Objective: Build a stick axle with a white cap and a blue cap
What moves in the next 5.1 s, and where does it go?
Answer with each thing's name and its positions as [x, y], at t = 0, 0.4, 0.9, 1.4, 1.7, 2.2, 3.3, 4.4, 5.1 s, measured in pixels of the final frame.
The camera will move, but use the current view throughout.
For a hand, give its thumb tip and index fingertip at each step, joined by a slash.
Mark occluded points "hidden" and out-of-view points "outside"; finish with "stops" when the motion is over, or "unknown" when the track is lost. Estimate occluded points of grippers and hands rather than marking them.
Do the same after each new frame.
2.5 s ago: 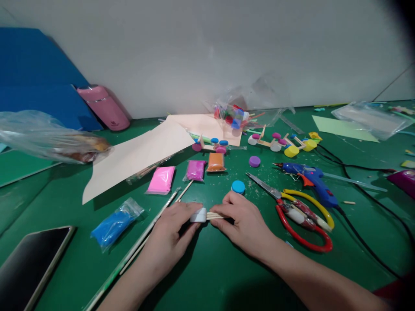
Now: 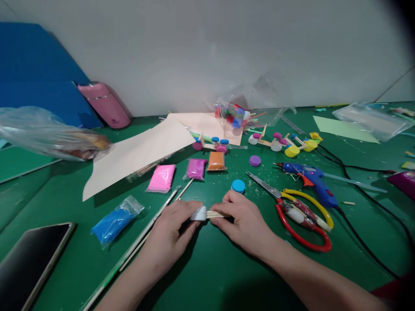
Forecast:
right hand: [213, 216]/[209, 216] [213, 217]/[209, 216] [213, 218]/[209, 217] [214, 217]/[208, 216] [213, 217]/[209, 216] [214, 219]/[209, 216] [217, 222]/[210, 209] [214, 219]/[216, 227] [215, 218]/[217, 228]

